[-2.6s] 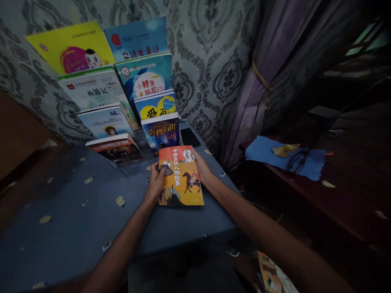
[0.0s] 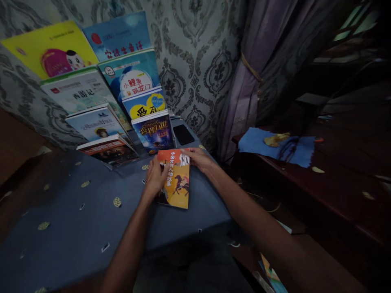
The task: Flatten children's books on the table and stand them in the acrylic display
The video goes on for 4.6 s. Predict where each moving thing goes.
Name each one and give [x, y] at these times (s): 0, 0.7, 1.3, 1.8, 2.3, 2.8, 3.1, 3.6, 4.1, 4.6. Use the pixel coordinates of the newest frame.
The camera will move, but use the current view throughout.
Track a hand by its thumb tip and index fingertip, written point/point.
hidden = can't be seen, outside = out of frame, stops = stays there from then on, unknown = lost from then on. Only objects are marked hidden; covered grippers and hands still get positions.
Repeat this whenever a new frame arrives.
orange and yellow children's book: [173, 177] [176, 177] [174, 174] [170, 173] [159, 176] [126, 185] [116, 174] [104, 152] [97, 143] [99, 145]
left hand: [169, 163]/[162, 155] [160, 152]/[168, 154] [157, 155]/[159, 157] [153, 155]/[155, 158] [141, 159]/[143, 162] [108, 171]/[112, 174] [98, 163]/[102, 165] [78, 143]/[88, 144] [62, 137]/[75, 133] [71, 140]/[77, 136]
right hand: [178, 150]/[181, 154] [180, 144]/[175, 151] [184, 143]/[176, 151] [178, 147]/[173, 152] [164, 164]/[163, 162] [127, 175]/[127, 172] [116, 167]/[118, 164] [108, 147]/[109, 141] [108, 138]/[107, 131] [111, 140]/[110, 134]

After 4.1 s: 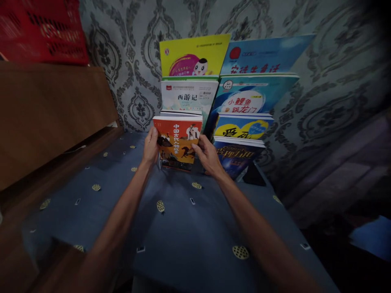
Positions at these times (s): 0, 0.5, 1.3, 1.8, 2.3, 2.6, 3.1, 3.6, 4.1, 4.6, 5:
left hand: [158, 127]/[163, 126] [162, 132]/[163, 129] [163, 136]/[164, 135] [164, 134]/[163, 138] [163, 135]/[163, 138] [165, 136]/[163, 141] [164, 139]/[163, 140] [163, 140]/[163, 142] [164, 141]/[164, 130] [165, 143]/[170, 130] [165, 144]/[170, 131]
right hand: [191, 144]/[190, 136] [191, 146]/[190, 140] [189, 158]/[192, 142] [189, 153]/[191, 145] [189, 153]/[191, 144] [190, 155]/[193, 145] [190, 156]/[195, 151] [190, 156]/[195, 153] [190, 157]/[194, 153] [190, 158]/[194, 152] [192, 150]/[197, 139]

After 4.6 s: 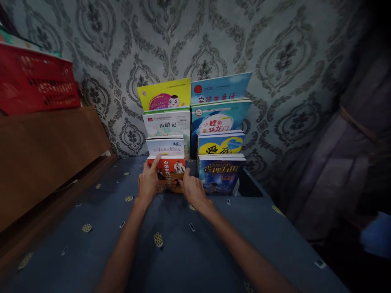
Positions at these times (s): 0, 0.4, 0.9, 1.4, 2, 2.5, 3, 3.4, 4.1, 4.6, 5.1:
left hand: [154, 168]/[158, 155] [155, 169]/[158, 155] [154, 168]/[155, 155] [154, 168]/[152, 160] [154, 168]/[153, 163] [155, 173]/[154, 171] [155, 173]/[153, 167] [156, 174]/[155, 168] [155, 175]/[153, 166] [155, 172]/[150, 162] [157, 163]/[152, 151]
right hand: [181, 180]/[185, 172] [180, 171]/[184, 160] [180, 171]/[183, 152] [182, 179]/[184, 166] [183, 181]/[182, 173] [183, 187]/[183, 183] [181, 174]/[183, 159] [183, 172]/[181, 156] [183, 172]/[181, 157] [182, 172]/[181, 155] [184, 186]/[182, 172]

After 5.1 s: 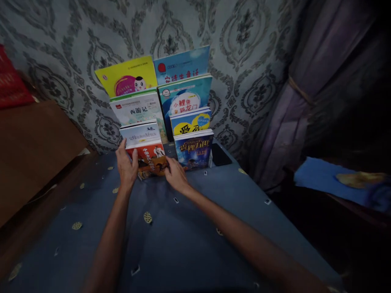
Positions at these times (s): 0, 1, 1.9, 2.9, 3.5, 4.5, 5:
left hand: [135, 151]/[129, 141] [133, 147]/[136, 144] [132, 157]/[131, 146] [132, 189]/[136, 185] [133, 189]/[138, 184] [118, 154]/[122, 147] [127, 141]/[127, 134]
right hand: [166, 168]/[162, 156] [170, 182]/[167, 167] [171, 191]/[163, 182] [175, 205]/[168, 203] [175, 205]/[168, 203] [162, 172]/[165, 158] [152, 142]/[159, 128]

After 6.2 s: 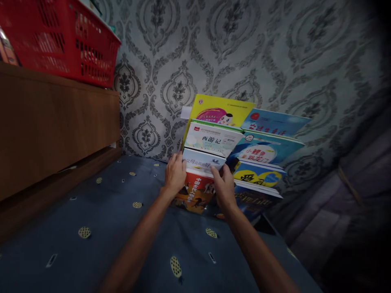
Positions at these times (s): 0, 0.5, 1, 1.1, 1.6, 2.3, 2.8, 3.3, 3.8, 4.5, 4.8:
left hand: [184, 160]/[185, 153] [183, 160]/[186, 151] [182, 159]/[183, 149] [179, 159]/[181, 148] [173, 160]/[182, 157] [172, 174]/[179, 174] [175, 175]/[180, 180] [173, 176]/[179, 178] [172, 169]/[181, 168] [176, 173]/[182, 172] [181, 169]/[188, 161]

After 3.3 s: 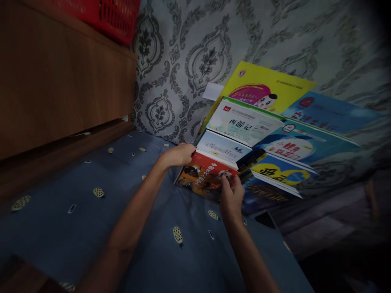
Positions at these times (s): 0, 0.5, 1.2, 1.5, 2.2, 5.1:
left hand: [188, 156]/[193, 160] [188, 149]/[197, 150] [192, 154]/[197, 154] [198, 151]/[207, 143] [188, 146]/[195, 145] [190, 157]/[198, 154]
right hand: [223, 174]/[221, 174] [234, 162]/[229, 158] [231, 161]/[228, 158] [232, 159]/[229, 154] [234, 168]/[233, 161] [214, 187]/[217, 177]

